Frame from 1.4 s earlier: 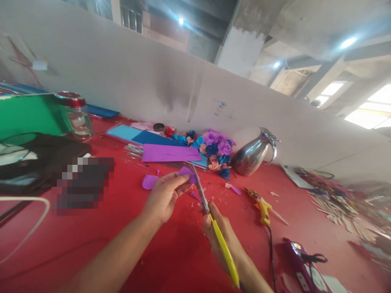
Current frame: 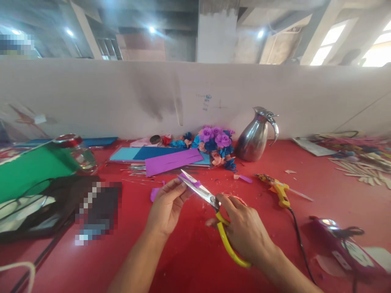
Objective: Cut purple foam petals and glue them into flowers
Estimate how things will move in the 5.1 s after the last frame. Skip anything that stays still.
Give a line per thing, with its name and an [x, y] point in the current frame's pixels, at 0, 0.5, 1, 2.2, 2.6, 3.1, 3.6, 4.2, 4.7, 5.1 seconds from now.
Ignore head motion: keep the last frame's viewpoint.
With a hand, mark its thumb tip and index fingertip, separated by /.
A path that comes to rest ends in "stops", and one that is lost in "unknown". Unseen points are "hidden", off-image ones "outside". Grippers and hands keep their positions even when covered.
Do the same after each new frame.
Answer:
scissors with yellow and red handles: [219, 208] [220, 211] [235, 199] [251, 207] stops
folded purple petal stack: [189, 181] [186, 182] [186, 184] [206, 192] [211, 195] [209, 192] [211, 195] [209, 199] stops
left hand: [189, 184]/[185, 181] [188, 182]/[185, 181] [190, 187]/[186, 182] [200, 186]/[203, 190] [211, 199]/[209, 201] [199, 185]/[204, 189] [210, 198]/[211, 195] [210, 199]/[206, 198] [212, 203]/[209, 200] [212, 205]/[211, 198]
right hand: [214, 214]/[216, 205] [215, 216]/[216, 207] [227, 194]/[222, 201] [208, 196]/[209, 198] [211, 199]/[212, 197] [211, 197]/[211, 198] [212, 203]/[213, 199] [212, 200]/[212, 202] [213, 200]/[214, 205] [214, 202]/[215, 205]

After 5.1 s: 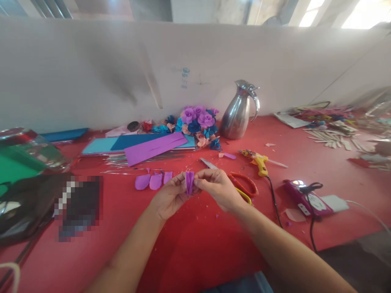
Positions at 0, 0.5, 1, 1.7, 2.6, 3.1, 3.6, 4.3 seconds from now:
folded purple petal stack: [189, 182] [192, 183] [193, 184] [191, 177] [192, 173] [191, 176] [193, 174] [190, 182]
left hand: [192, 185]/[192, 179] [192, 185]/[193, 180] [195, 187]/[193, 180] [191, 179]/[185, 176] [193, 181]/[189, 168] [183, 177]/[187, 182] [194, 185]/[195, 174] [189, 182]/[189, 186]
right hand: [193, 182]/[195, 185] [196, 182]/[198, 184] [197, 182]/[198, 178] [194, 178]/[195, 179] [195, 175]/[195, 178] [195, 177]/[194, 181] [196, 174]/[197, 177] [191, 184]/[189, 180]

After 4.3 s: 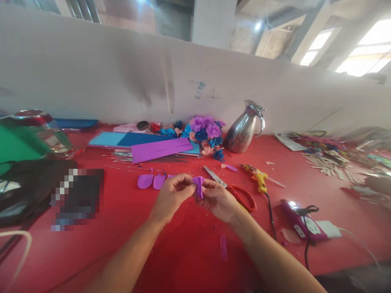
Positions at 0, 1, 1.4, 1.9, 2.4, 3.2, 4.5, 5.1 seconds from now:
folded purple petal stack: [198, 186] [197, 185] [197, 184] [204, 177] [207, 173] hidden hidden hidden
single purple petal: hidden hidden hidden [180, 195] [182, 195] [164, 168] [154, 175] [154, 176]
left hand: [198, 186]/[196, 190] [196, 187]/[196, 186] [197, 185]/[197, 182] [185, 181]/[187, 176] [177, 196]/[179, 194] [160, 170]/[159, 172] [156, 183]/[154, 185] [152, 180]/[151, 184]
right hand: [199, 188]/[196, 185] [200, 187]/[199, 189] [199, 185]/[200, 189] [207, 179]/[207, 182] [209, 176]/[208, 176] [205, 181]/[197, 180] [182, 178]/[181, 181] [184, 185]/[181, 187]

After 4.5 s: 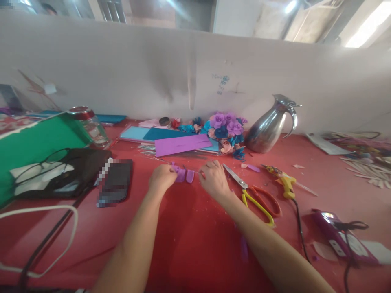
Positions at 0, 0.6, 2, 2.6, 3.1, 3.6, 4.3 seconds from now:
left hand: [176, 175]/[175, 177] [173, 172]/[172, 175] [178, 180]/[183, 176] [178, 180]/[181, 175] [177, 175]/[179, 175] [187, 178]/[191, 179] [220, 184]/[222, 186]
right hand: [202, 172]/[200, 175] [203, 179]/[199, 181] [199, 168]/[198, 165] [201, 178]/[197, 176] [225, 176]/[219, 175] [223, 178]/[218, 175] unknown

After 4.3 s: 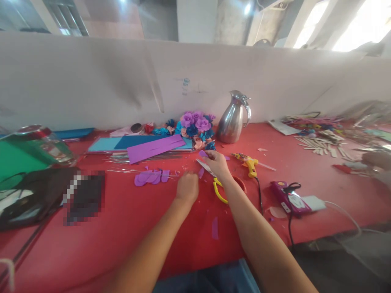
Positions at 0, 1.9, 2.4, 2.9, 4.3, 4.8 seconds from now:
folded purple petal stack: hidden [187, 198] [193, 185] [190, 190] [184, 184] [182, 171]

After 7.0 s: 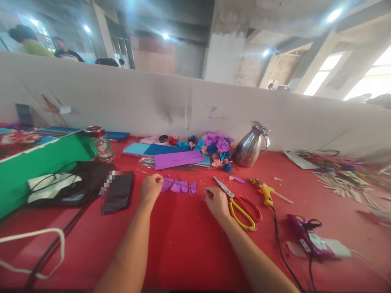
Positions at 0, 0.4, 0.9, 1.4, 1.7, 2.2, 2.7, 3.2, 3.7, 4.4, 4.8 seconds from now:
scissors with yellow and red handles: [235, 199] [235, 199] [235, 199] [235, 199] [235, 199] [241, 199] [237, 196] [221, 180] [217, 186] [221, 184] [223, 184]
thin metal wire: hidden hidden [194, 166] [198, 173] [200, 176] [168, 176] [155, 179] [154, 179] [194, 175] [199, 178] [198, 177]
left hand: [161, 181]/[162, 182] [146, 170]/[147, 168] [143, 172]/[142, 170] [181, 177]/[181, 172] [185, 178]/[183, 177] [190, 169]/[184, 168] [179, 169]/[174, 169] [172, 169]/[168, 170] [196, 175]/[193, 174] stops
right hand: [207, 192]/[203, 193] [201, 178]/[199, 177] [202, 173]/[198, 172] [217, 181]/[212, 178] [221, 180]/[215, 179] [236, 206]/[235, 195] [237, 203]/[239, 200] [213, 191]/[214, 179] [207, 192]/[206, 189] [210, 187]/[208, 190] [212, 184]/[211, 191]

